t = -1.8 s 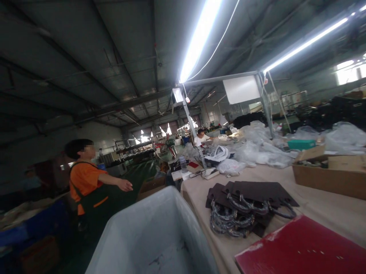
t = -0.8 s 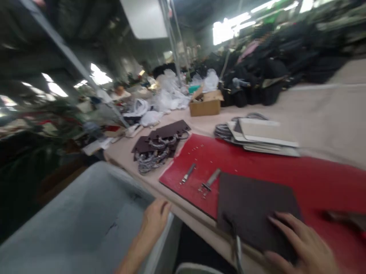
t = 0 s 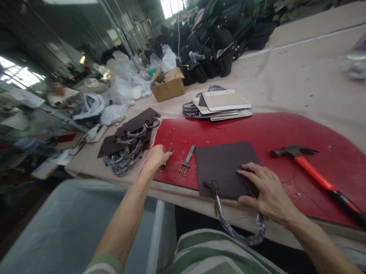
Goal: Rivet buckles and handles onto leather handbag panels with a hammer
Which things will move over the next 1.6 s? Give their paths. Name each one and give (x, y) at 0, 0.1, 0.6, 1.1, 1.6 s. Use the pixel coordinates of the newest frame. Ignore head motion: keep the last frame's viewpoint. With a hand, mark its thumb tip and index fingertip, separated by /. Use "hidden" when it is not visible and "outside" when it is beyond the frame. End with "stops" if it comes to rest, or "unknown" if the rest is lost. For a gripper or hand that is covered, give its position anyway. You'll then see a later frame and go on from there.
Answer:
small two-prong steel punch: (168, 155) (167, 157) (170, 156) (223, 170) (201, 157)
left hand: (173, 153)/(167, 157) (169, 157)/(161, 162) (176, 159)/(170, 160) (231, 175)/(224, 167) (209, 159)/(203, 155)

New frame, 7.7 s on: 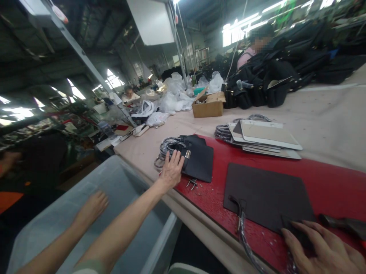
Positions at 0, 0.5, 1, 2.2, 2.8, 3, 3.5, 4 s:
dark brown leather panel with wrapped handle: (266, 198) (266, 198) (266, 198) (266, 198) (255, 199) (250, 205) (264, 206) (247, 183)
stack of black leather panels with handles: (188, 158) (189, 146) (186, 143) (178, 144) stops
left hand: (180, 171)/(184, 157) (185, 157)/(184, 141) (186, 157)/(181, 141) (188, 188)/(186, 182) (183, 191)/(181, 185) (180, 191)/(180, 185) (177, 192)/(178, 186) (166, 164)/(160, 152)

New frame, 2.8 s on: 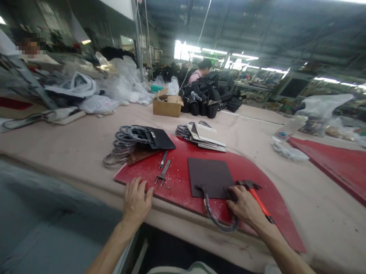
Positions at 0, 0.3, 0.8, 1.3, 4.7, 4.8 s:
dark brown leather panel with wrapped handle: (211, 178) (208, 183) (216, 181) (208, 167) (202, 166) (202, 166)
left hand: (151, 186)/(147, 180) (148, 187)/(146, 181) (144, 189)/(143, 183) (128, 160)/(119, 144) unknown
right hand: (230, 197)/(228, 188) (236, 196)/(230, 186) (241, 197)/(240, 186) (222, 178)/(225, 180) (232, 198)/(232, 191) (232, 201)/(232, 194)

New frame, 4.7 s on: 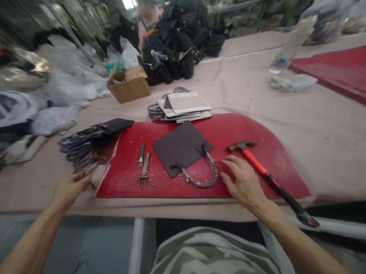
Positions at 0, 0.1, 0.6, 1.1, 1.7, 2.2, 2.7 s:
dark brown leather panel with wrapped handle: (182, 148) (182, 148) (185, 147) (195, 157) stops
thin round steel punch: hidden (95, 178) (167, 160) (185, 162) (189, 165) (191, 164) (195, 169)
claw hammer with orange and black handle: (264, 172) (264, 172) (264, 172) (264, 172) (264, 172) (260, 171) (260, 188)
right hand: (222, 172)/(221, 163) (223, 174)/(223, 165) (206, 189)/(210, 188) (196, 215)/(202, 218) (210, 210)/(212, 205) (254, 174)/(258, 167) (246, 175)/(250, 177)

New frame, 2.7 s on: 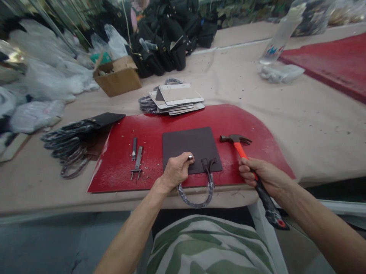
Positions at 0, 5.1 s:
dark brown leather panel with wrapped handle: (190, 150) outside
thin round steel punch: (190, 158) (163, 152)
left hand: (190, 160)/(194, 160) (19, 254)/(24, 255)

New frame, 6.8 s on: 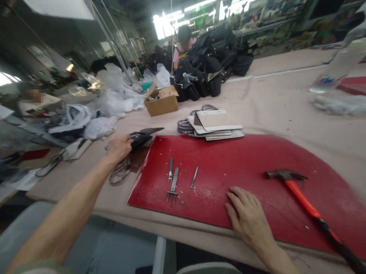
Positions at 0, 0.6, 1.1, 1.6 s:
claw hammer with orange and black handle: (312, 211) (312, 211) (312, 201) (324, 213)
black leather panel with metal clasp and handle: (146, 133) (233, 187) (237, 190) (238, 188)
left hand: (131, 140)/(129, 144) (255, 246)/(257, 240) (285, 270)/(281, 250) (236, 230)/(240, 231)
right hand: (229, 202)/(227, 194) (295, 222)/(287, 213) (305, 203)/(302, 193) (247, 211)/(243, 198)

